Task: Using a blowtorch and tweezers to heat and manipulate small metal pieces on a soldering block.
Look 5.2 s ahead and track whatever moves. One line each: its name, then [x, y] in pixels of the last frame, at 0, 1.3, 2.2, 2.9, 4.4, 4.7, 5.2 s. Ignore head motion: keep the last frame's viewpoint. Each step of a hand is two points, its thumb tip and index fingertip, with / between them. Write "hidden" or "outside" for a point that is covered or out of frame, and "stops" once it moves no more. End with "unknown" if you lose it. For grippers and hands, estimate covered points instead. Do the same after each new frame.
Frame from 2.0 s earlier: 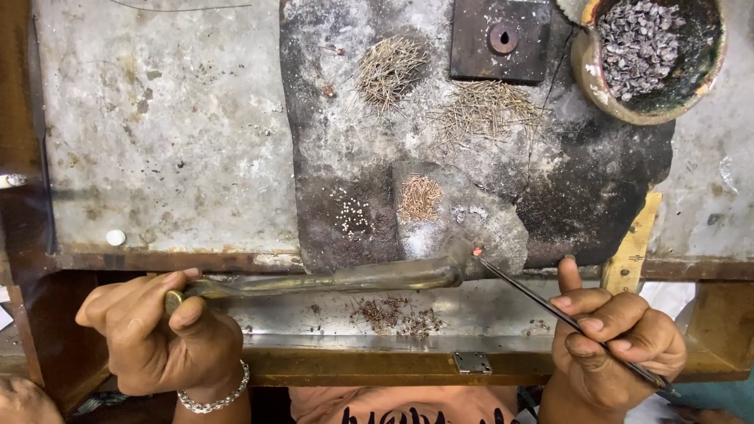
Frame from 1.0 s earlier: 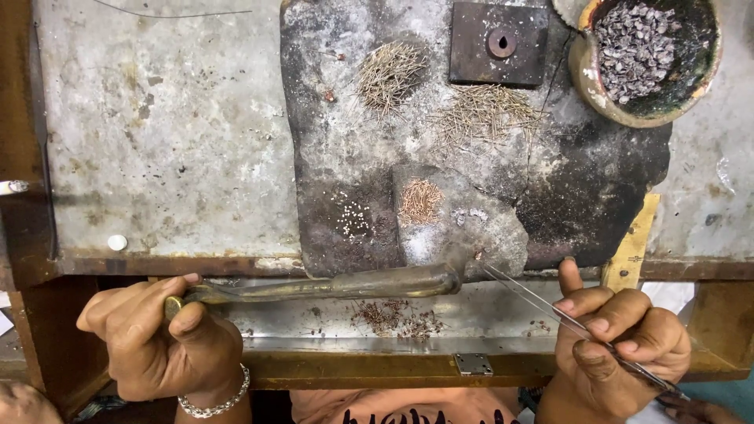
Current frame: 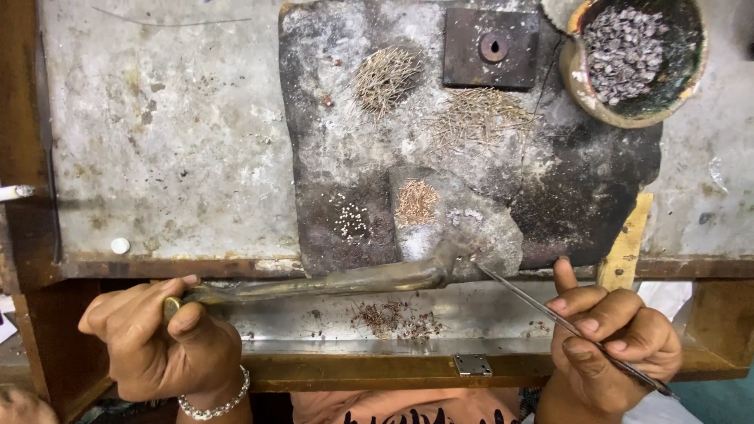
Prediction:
brass blowtorch: [318, 285] [305, 270] [291, 271] [291, 268] [312, 270] [317, 276] [347, 285]
long steel tweezers: [575, 330] [575, 341] [549, 329] [636, 236] [629, 319] [605, 327] [583, 329]
left hand: [185, 313]/[179, 295] [171, 304]/[162, 286] [146, 312]/[146, 294] [154, 309]/[150, 292] [176, 298]/[174, 284] [184, 300]/[182, 286] [215, 308]/[208, 285]
right hand: [574, 346]/[611, 351] [555, 373]/[601, 366] [526, 325]/[568, 345] [632, 224]/[676, 231] [612, 333]/[648, 333] [601, 338]/[632, 345] [583, 345]/[611, 354]

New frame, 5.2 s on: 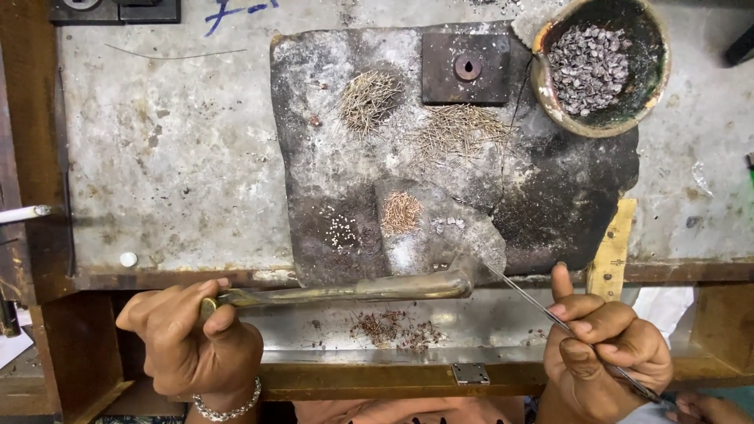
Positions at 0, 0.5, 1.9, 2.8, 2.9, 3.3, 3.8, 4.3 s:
brass blowtorch: [342, 291] [345, 293] [344, 295] [348, 295] [348, 295] [333, 293] [315, 288] [313, 289]
left hand: [216, 313]/[211, 292] [218, 312]/[214, 293] [219, 312]/[215, 293] [213, 304]/[218, 293] [214, 303]/[217, 294] [211, 311]/[203, 295] [192, 314]/[184, 296] [191, 316]/[181, 299]

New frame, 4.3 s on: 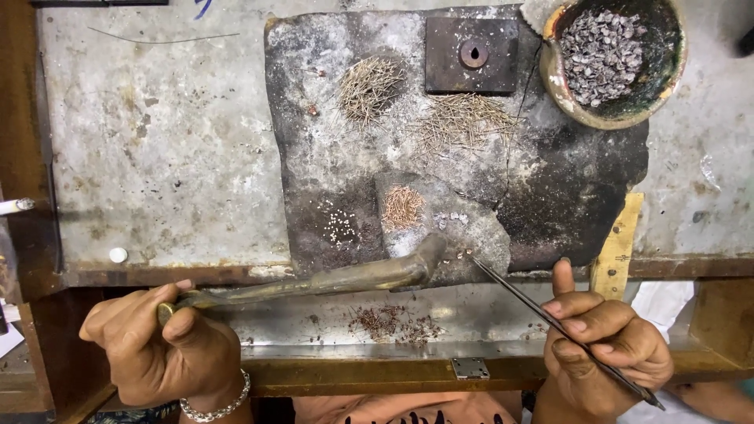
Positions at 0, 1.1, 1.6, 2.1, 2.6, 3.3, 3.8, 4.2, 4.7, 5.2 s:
brass blowtorch: [309, 286] [294, 281] [291, 276] [291, 277] [291, 276] [291, 277] [292, 277] [295, 277] [333, 283] [344, 282]
long steel tweezers: [568, 333] [581, 336] [644, 198] [629, 179] [634, 179] [637, 244] [638, 234] [638, 239] [603, 277] [594, 281]
left hand: [180, 317]/[170, 298] [157, 321]/[154, 301] [152, 316]/[152, 299] [159, 317]/[153, 297] [159, 317]/[154, 297] [158, 320]/[152, 299] [161, 316]/[155, 296] [165, 315]/[157, 296] [198, 306]/[195, 287] [207, 301]/[211, 285]
right hand: [567, 348]/[597, 357] [582, 354]/[626, 356] [620, 185]/[663, 188] [602, 166]/[649, 168] [615, 169]/[668, 171] [629, 234]/[697, 239] [631, 229]/[688, 224] [641, 245]/[711, 233] [610, 290]/[652, 292] [607, 294]/[644, 294]

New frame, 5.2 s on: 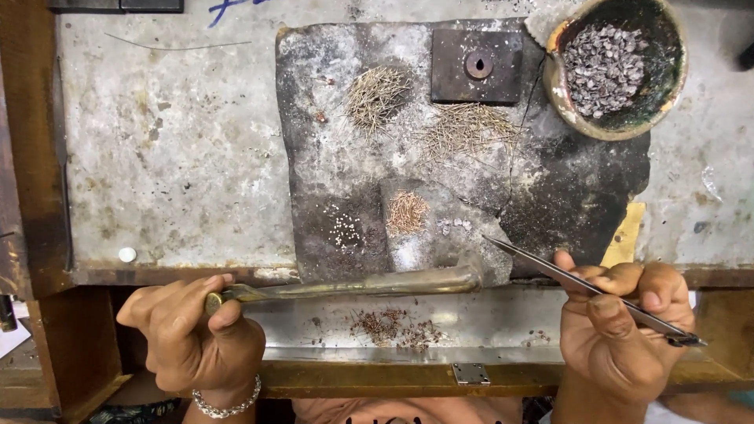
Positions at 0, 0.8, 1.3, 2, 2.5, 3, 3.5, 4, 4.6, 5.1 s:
brass blowtorch: [348, 286] [344, 295] [346, 294] [346, 293] [346, 294] [323, 291] [309, 286] [289, 273] stops
long steel tweezers: [594, 291] [588, 296] [587, 296] [587, 295] [587, 295] [588, 295] [531, 370] [647, 346] [634, 212] [595, 232]
left hand: [214, 303]/[217, 286] [215, 316]/[211, 292] [215, 311]/[213, 290] [214, 308]/[214, 289] [215, 310]/[213, 290] [195, 314]/[187, 293] [180, 316]/[173, 297] [157, 318]/[155, 296] [148, 317]/[150, 297] [149, 311]/[152, 297]
right hand: [606, 304]/[644, 304] [600, 309]/[636, 309] [600, 308]/[636, 310] [599, 308]/[635, 309] [600, 309]/[636, 309] [601, 307]/[636, 308] [493, 374]/[529, 376] [625, 354]/[676, 347] [603, 208]/[674, 197] [558, 226]/[636, 226]

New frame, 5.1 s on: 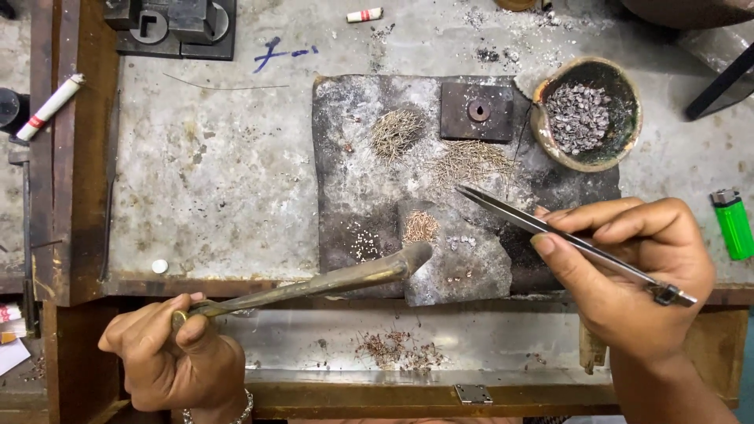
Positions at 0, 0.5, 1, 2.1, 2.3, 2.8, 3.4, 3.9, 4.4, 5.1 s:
brass blowtorch: [309, 286] [307, 286] [307, 286] [318, 295] [330, 297] [352, 302] [352, 306] [350, 308] [350, 308] [339, 307]
long steel tweezers: [576, 245] [612, 261] [610, 247] [612, 265] [577, 291] [576, 314] [568, 309] stops
left hand: [186, 313]/[183, 304] [184, 313]/[182, 303] [185, 314]/[181, 302] [204, 315]/[194, 300] [216, 312]/[206, 298] [234, 308]/[233, 296] [242, 316]/[232, 301] [231, 316]/[230, 301] [234, 316]/[231, 302] [229, 318]/[221, 303]
right hand: [546, 240]/[608, 238] [593, 277]/[648, 274] [603, 263]/[650, 247] [620, 277]/[655, 267] [594, 307]/[617, 309] [586, 329]/[614, 341] [582, 327]/[608, 324] stops

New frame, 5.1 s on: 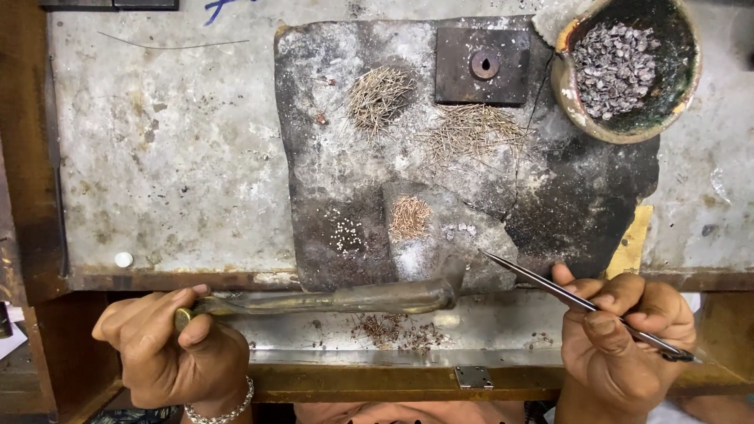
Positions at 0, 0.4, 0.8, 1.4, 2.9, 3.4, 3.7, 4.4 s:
brass blowtorch: [323, 302] [335, 304] [334, 305] [335, 304] [283, 281] [282, 284] [283, 285] [285, 278]
long steel tweezers: [588, 305] [584, 305] [584, 304] [583, 303] [625, 375] [661, 254] [627, 246] [659, 260]
left hand: [191, 325]/[188, 302] [199, 324]/[201, 299] [194, 324]/[198, 301] [199, 321]/[199, 298] [145, 331]/[142, 305] [145, 330]/[144, 306] [149, 325]/[146, 305] [149, 323]/[147, 304]
right hand: [602, 321]/[633, 324] [600, 321]/[633, 320] [600, 323]/[631, 321] [595, 320]/[631, 319] [609, 382]/[640, 367] [624, 240]/[688, 249] [591, 235]/[664, 254] [615, 273]/[687, 284]

